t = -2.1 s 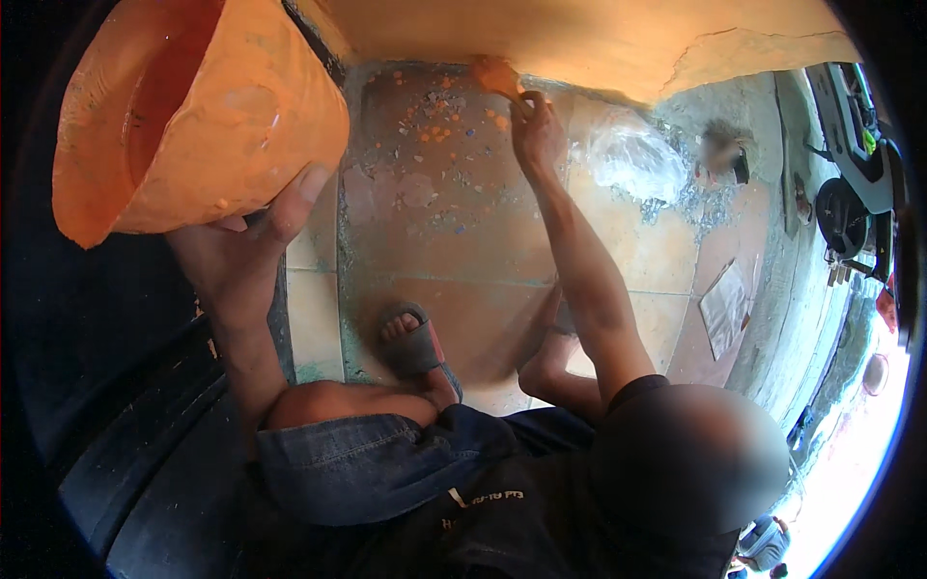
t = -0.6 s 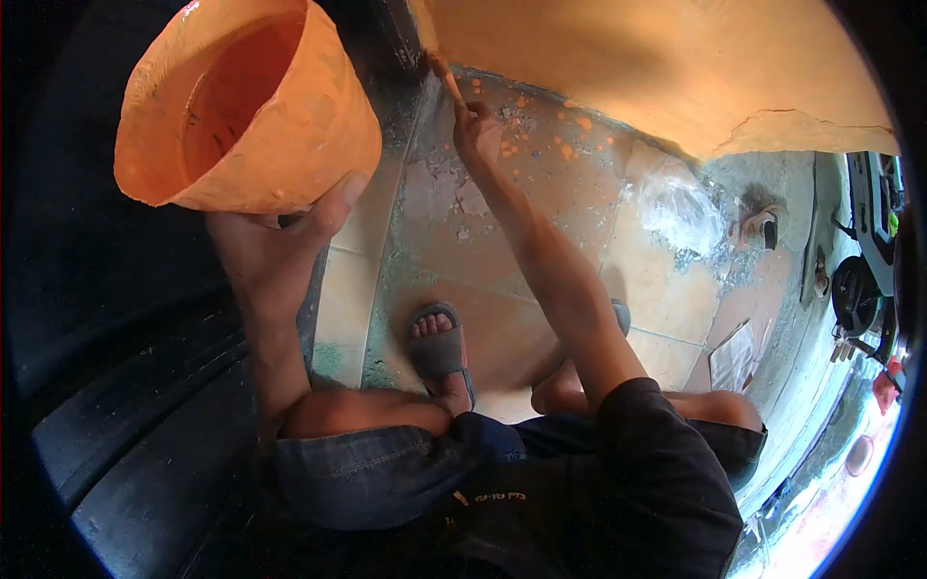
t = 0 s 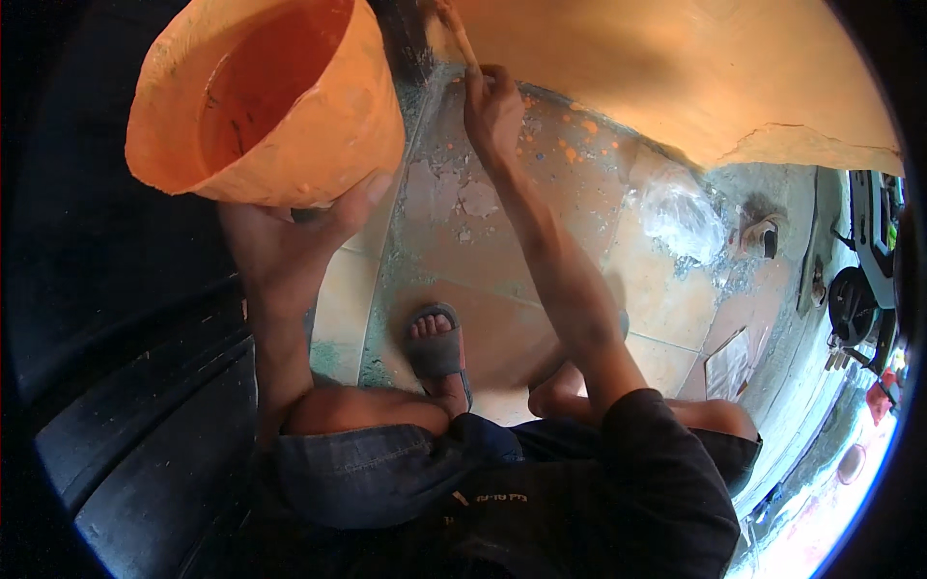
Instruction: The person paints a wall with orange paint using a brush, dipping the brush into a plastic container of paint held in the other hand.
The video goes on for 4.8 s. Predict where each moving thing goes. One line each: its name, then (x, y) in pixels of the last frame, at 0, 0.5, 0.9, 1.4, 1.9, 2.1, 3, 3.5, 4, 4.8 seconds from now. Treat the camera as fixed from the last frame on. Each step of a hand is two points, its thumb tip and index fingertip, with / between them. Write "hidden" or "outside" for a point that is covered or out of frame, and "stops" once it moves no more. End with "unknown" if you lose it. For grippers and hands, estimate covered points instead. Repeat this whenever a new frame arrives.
orange plastic paint container: (265, 98) (244, 111) (255, 109) (255, 108) (258, 101) (278, 94) (251, 104) (266, 98) (263, 97) (261, 105)
paintbrush: (462, 39) (454, 54) (469, 76) (449, 64) (450, 63) (454, 43) (463, 72) (466, 61) (457, 66) (464, 57)

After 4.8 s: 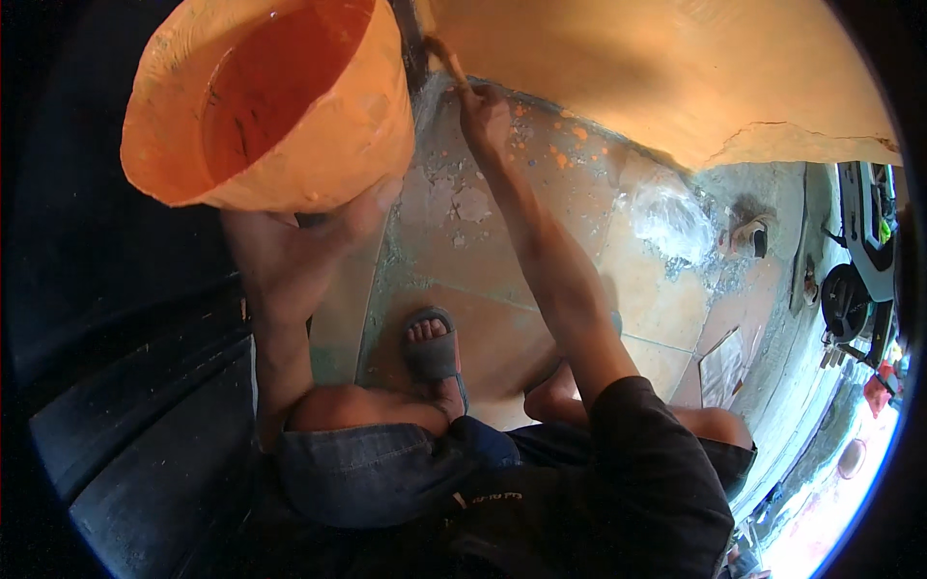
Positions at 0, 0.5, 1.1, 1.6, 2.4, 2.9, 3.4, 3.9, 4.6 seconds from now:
orange plastic paint container: (269, 104) (256, 107) (219, 88) (91, 67) hidden (75, 118) (101, 96) (129, 64) (385, 78)
paintbrush: (453, 68) (450, 78) (457, 81) (460, 21) (479, 44) (517, 19) (502, 16) (467, 56) (617, 7)
left hand: (382, 189)/(309, 92) (373, 188)/(302, 100) (342, 164)/(256, 76) (234, 168)/(134, 49) (208, 168)/(89, 56) (324, 201)/(134, 15) (322, 148)/(168, 8) (262, 85)/(170, 7) (404, 169)/(360, 52)
right hand: (455, 85)/(465, 97) (447, 81)/(464, 94) (467, 95)/(478, 99) (467, 48)/(473, 54) (487, 83)/(490, 84) (522, 44)/(524, 54) (517, 45)/(524, 51) (495, 70)/(504, 75) (735, 21)/(694, 11)

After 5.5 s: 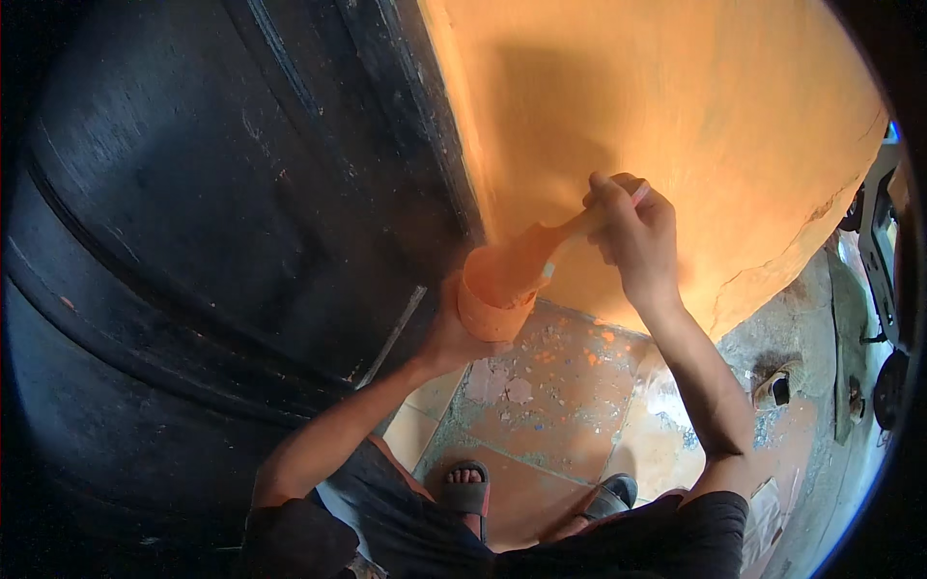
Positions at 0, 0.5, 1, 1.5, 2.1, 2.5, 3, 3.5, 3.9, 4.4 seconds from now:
orange plastic paint container: (495, 294) (491, 294) (486, 294) (496, 307) (491, 313) (504, 297) (492, 291) (475, 309) (475, 310) (488, 278)
paintbrush: (558, 239) (538, 222) (521, 259) (528, 269) (539, 282) (535, 276) (510, 280) (495, 315) (493, 327) (516, 263)
right hand: (593, 178)/(589, 209) (595, 183)/(577, 198) (545, 224)/(547, 233) (517, 272)/(527, 255) (542, 288)/(545, 277) (526, 275)/(540, 266) (520, 285)/(527, 264) (500, 331)/(503, 306) (498, 339)/(504, 317) (534, 232)/(537, 235)

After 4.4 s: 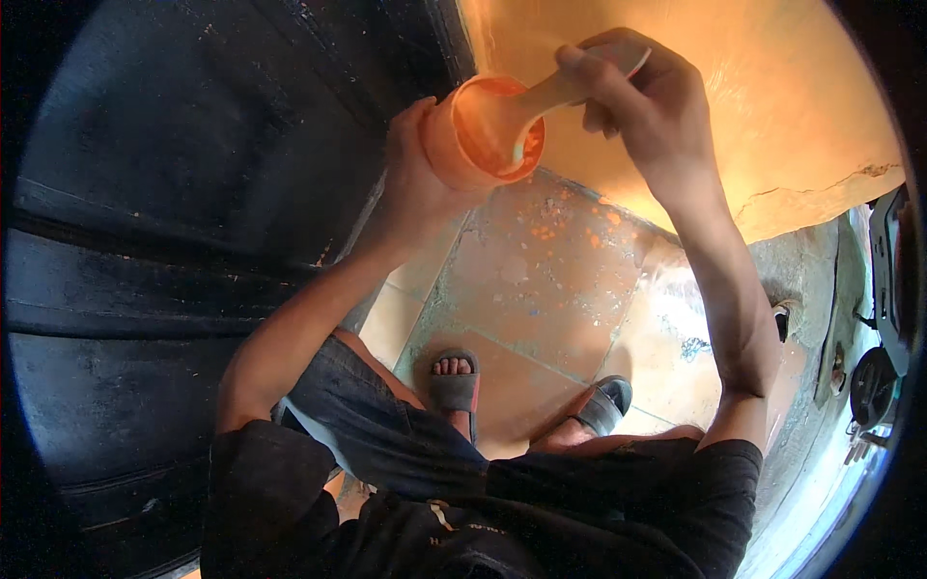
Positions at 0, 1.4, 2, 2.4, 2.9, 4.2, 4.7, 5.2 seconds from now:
orange plastic paint container: (487, 133) (465, 117) (467, 118) (461, 117) (436, 108) (427, 107) (424, 112) (417, 112)
paintbrush: (536, 104) (564, 36) (561, 30) outside hidden hidden outside outside
left hand: (488, 180)/(434, 107) (498, 170)/(432, 106) (497, 170)/(426, 106) (492, 169)/(416, 105) (472, 166)/(389, 96) (467, 161)/(384, 92) (457, 173)/(377, 98) (455, 172)/(374, 94)
right hand: (568, 63)/(567, 72) (638, 48)/(611, 42) (646, 46)/(615, 35) outside unknown

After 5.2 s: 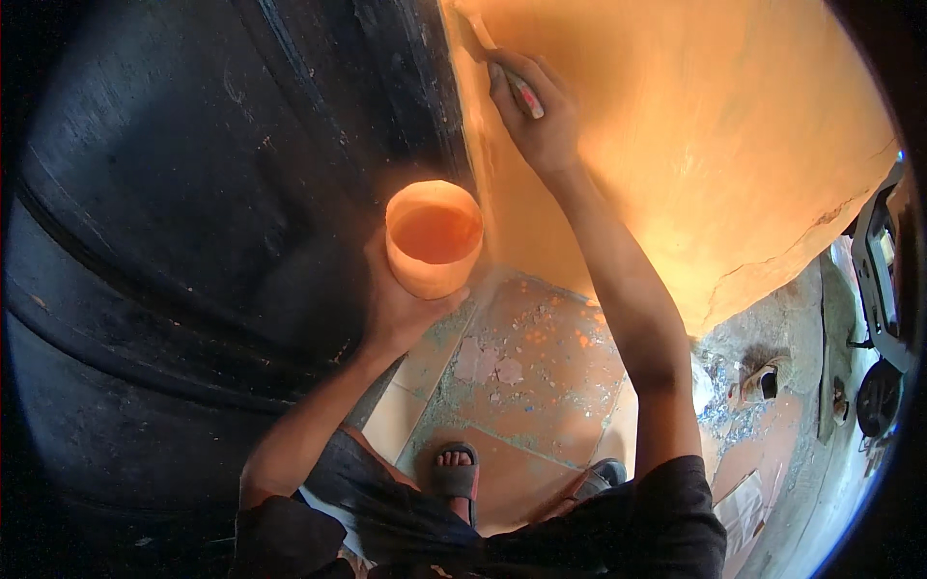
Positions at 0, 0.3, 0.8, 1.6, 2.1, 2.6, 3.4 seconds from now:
paintbrush: (492, 61) (502, 123) (508, 92) (507, 119) (514, 107) (526, 123) (514, 78)
right hand: (497, 73)/(495, 57) (514, 135)/(511, 123) (514, 105)/(511, 92) (520, 131)/(515, 121) (524, 124)/(520, 113) (533, 136)/(530, 125) (520, 91)/(519, 77)

